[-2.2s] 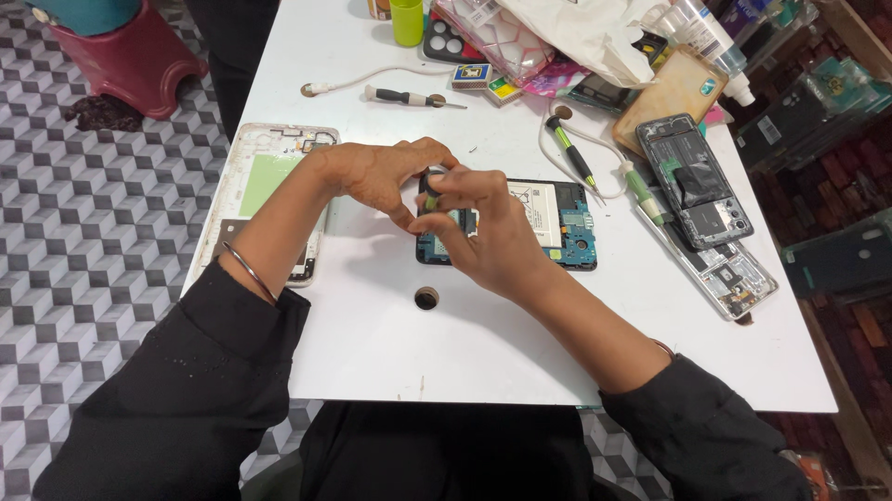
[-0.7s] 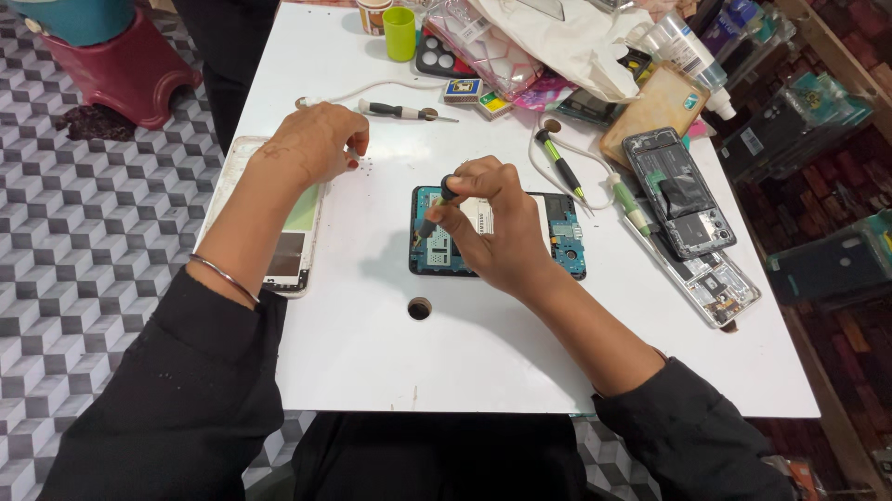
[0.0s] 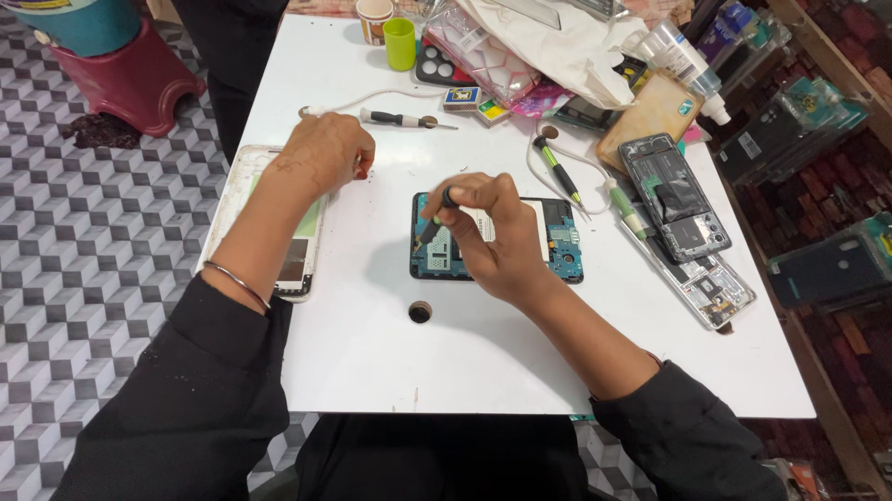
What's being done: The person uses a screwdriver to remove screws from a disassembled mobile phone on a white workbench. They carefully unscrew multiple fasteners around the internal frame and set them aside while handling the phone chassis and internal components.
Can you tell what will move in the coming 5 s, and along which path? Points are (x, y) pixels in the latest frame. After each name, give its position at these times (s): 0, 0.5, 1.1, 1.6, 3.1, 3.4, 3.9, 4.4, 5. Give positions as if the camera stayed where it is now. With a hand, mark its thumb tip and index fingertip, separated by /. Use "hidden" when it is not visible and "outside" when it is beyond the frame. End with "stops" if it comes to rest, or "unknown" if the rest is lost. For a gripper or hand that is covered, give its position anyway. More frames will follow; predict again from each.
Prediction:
black and green screwdriver: (438, 221) (442, 219) (440, 220) (432, 224) (424, 225) (425, 213) (420, 224) (417, 224) (429, 214)
left hand: (353, 173)/(357, 172) (357, 174)/(365, 174) (350, 176)/(358, 173) (350, 173)/(360, 167) (393, 225)/(408, 233) (385, 246)/(405, 252) (388, 249)/(406, 256) (390, 251)/(398, 257) (385, 253)/(408, 255)
right hand: (442, 210)/(462, 199) (435, 215)/(475, 193) (441, 213)/(470, 201) (431, 220)/(452, 201) (410, 245)/(440, 205) (419, 228)/(435, 182) (423, 237)/(428, 196) (421, 240)/(424, 199) (424, 229)/(445, 180)

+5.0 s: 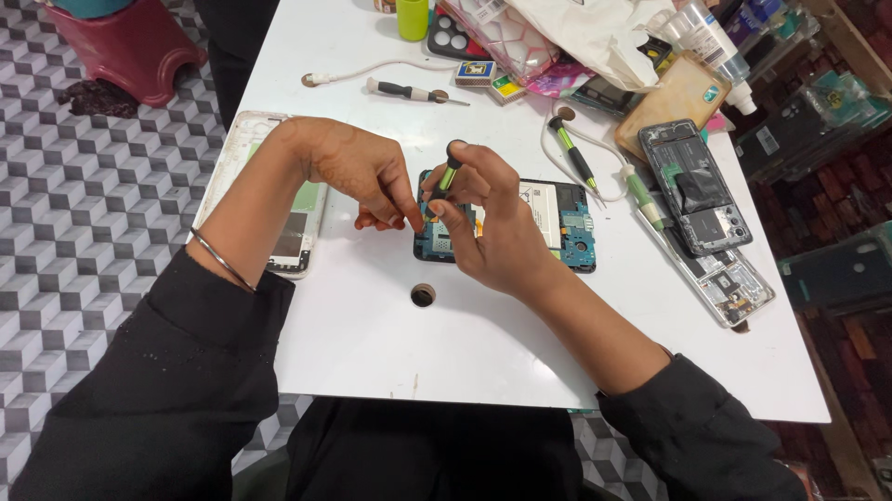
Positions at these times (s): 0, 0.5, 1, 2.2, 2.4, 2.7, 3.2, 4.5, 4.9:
black and green screwdriver: (442, 188) (476, 149) (480, 197) (437, 231) (438, 233) (437, 230) (438, 224) (448, 225) (447, 227)
left hand: (390, 229)/(414, 231) (441, 173)/(456, 150) (430, 201)/(433, 167) (405, 227)/(395, 211) (405, 227)/(397, 211) (408, 226)/(400, 210) (403, 222)/(402, 208) (402, 223)/(415, 207) (403, 228)/(414, 206)
right hand: (435, 205)/(461, 151) (454, 169)/(466, 127) (447, 197)/(448, 184) (424, 249)/(422, 234) (426, 253)/(420, 234) (426, 248)/(424, 234) (431, 244)/(429, 228) (436, 245)/(428, 230) (438, 245)/(428, 231)

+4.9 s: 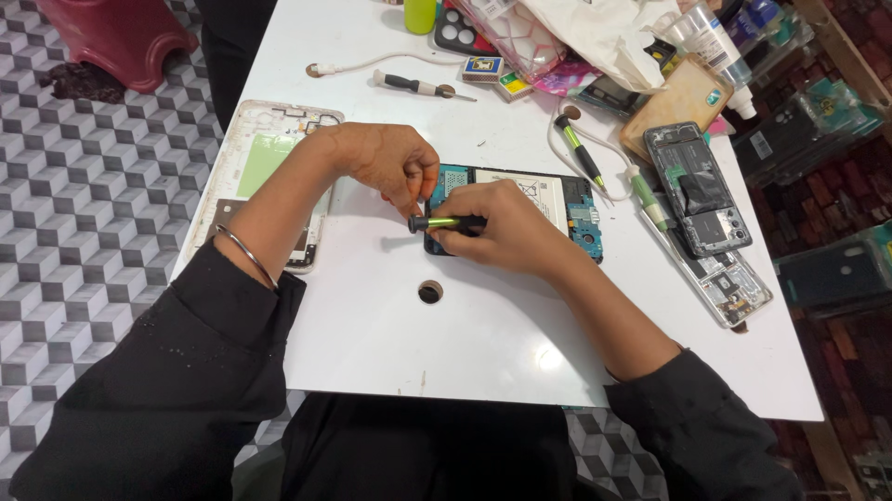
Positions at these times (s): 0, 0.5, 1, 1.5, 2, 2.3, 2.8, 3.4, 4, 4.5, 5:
black and green screwdriver: (452, 223) (452, 223) (449, 219) (458, 198) (460, 176) (459, 184) (458, 187) (460, 183) (455, 196) stops
left hand: (405, 223)/(416, 202) (407, 225)/(416, 204) (402, 221)/(414, 203) (409, 228)/(416, 204) (413, 236)/(412, 204) (413, 238)/(414, 205) (413, 239)/(414, 207) (414, 239)/(413, 208) (417, 162)/(405, 147) (371, 131)/(369, 109) (369, 152)/(370, 145)
right hand: (443, 241)/(432, 226) (443, 241)/(432, 228) (439, 241)/(431, 225) (443, 205)/(440, 201) (469, 172)/(491, 113) (467, 181)/(489, 130) (469, 184)/(487, 134) (469, 181)/(491, 131) (450, 209)/(472, 179) (458, 193)/(476, 168) (451, 196)/(486, 166)

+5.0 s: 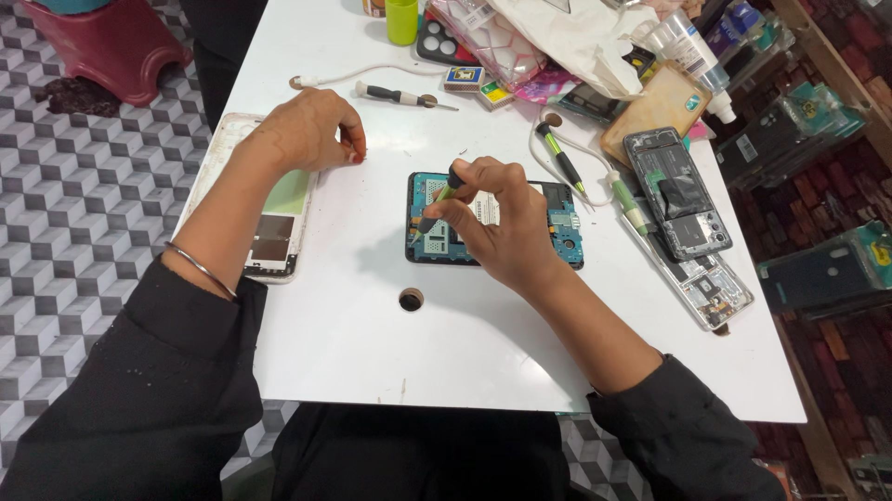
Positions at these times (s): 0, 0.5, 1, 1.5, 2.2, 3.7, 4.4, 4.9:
left hand: (354, 163)/(355, 155) (337, 148)/(339, 148) (345, 154)/(348, 154) (359, 158)/(350, 153) (361, 158)/(348, 154) (343, 151)/(359, 125) (344, 147)/(357, 146) (350, 148)/(365, 133)
right hand: (431, 206)/(464, 176) (439, 201)/(469, 169) (439, 201)/(469, 163) (439, 200)/(469, 160) (437, 201)/(470, 162) (417, 220)/(430, 175) stops

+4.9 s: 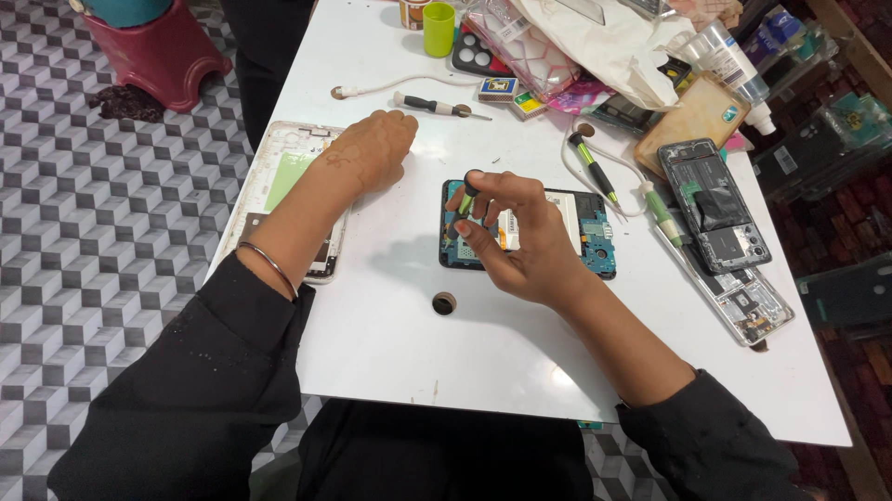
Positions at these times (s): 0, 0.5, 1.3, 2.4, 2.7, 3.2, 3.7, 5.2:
black and green screwdriver: (463, 207) (463, 208) (462, 207) (466, 214) (472, 213) (470, 214) (472, 212) (507, 189)
left hand: (387, 155)/(402, 141) (390, 147)/(399, 138) (412, 138)/(409, 136) (423, 149)/(408, 140) (453, 184)/(442, 175) (438, 238)/(436, 239) (439, 238)/(430, 232) (425, 244)/(428, 241)
right hand: (459, 224)/(476, 179) (459, 225)/(477, 179) (459, 226)/(476, 179) (458, 221)/(484, 187) (450, 236)/(497, 184) (469, 216)/(489, 186) (470, 217)/(490, 186) (517, 178)/(547, 154)

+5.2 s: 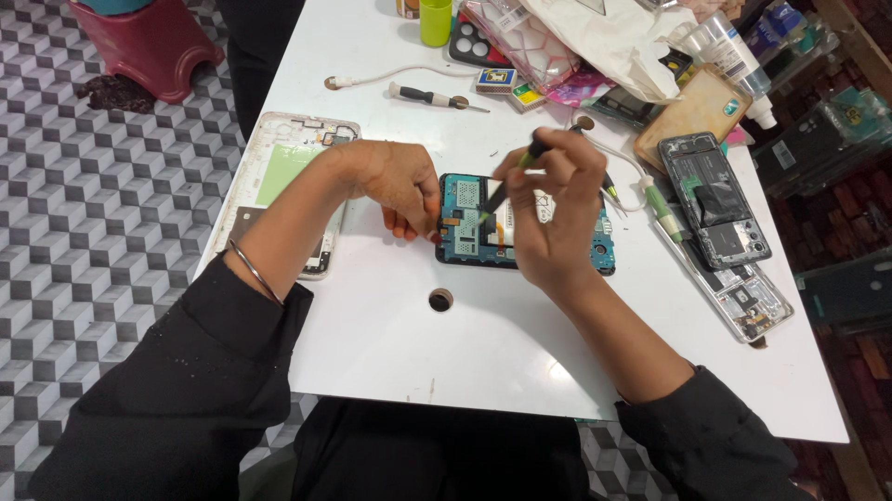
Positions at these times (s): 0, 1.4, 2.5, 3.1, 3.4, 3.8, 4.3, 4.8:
black and green screwdriver: (507, 182) (531, 179) (542, 163) (533, 171) (532, 170) (540, 164) (538, 168) (606, 129)
opened phone with blue circuit board and white battery: (524, 224) (524, 224) (524, 224) (524, 224) (524, 224) (524, 224) (528, 230) (527, 242)
left hand: (423, 239)/(426, 235) (489, 173)/(482, 184) (473, 228)/(481, 183) (473, 230)/(481, 183) (472, 229)/(481, 170) (476, 229)/(483, 158) (474, 237)/(487, 163) (467, 252)/(491, 176)
right hand: (517, 171)/(548, 147) (506, 173)/(499, 168) (518, 147)/(527, 148) (508, 159)/(513, 154) (506, 158)/(511, 152) (515, 149)/(520, 149) (511, 151)/(516, 154) (576, 112)/(573, 122)

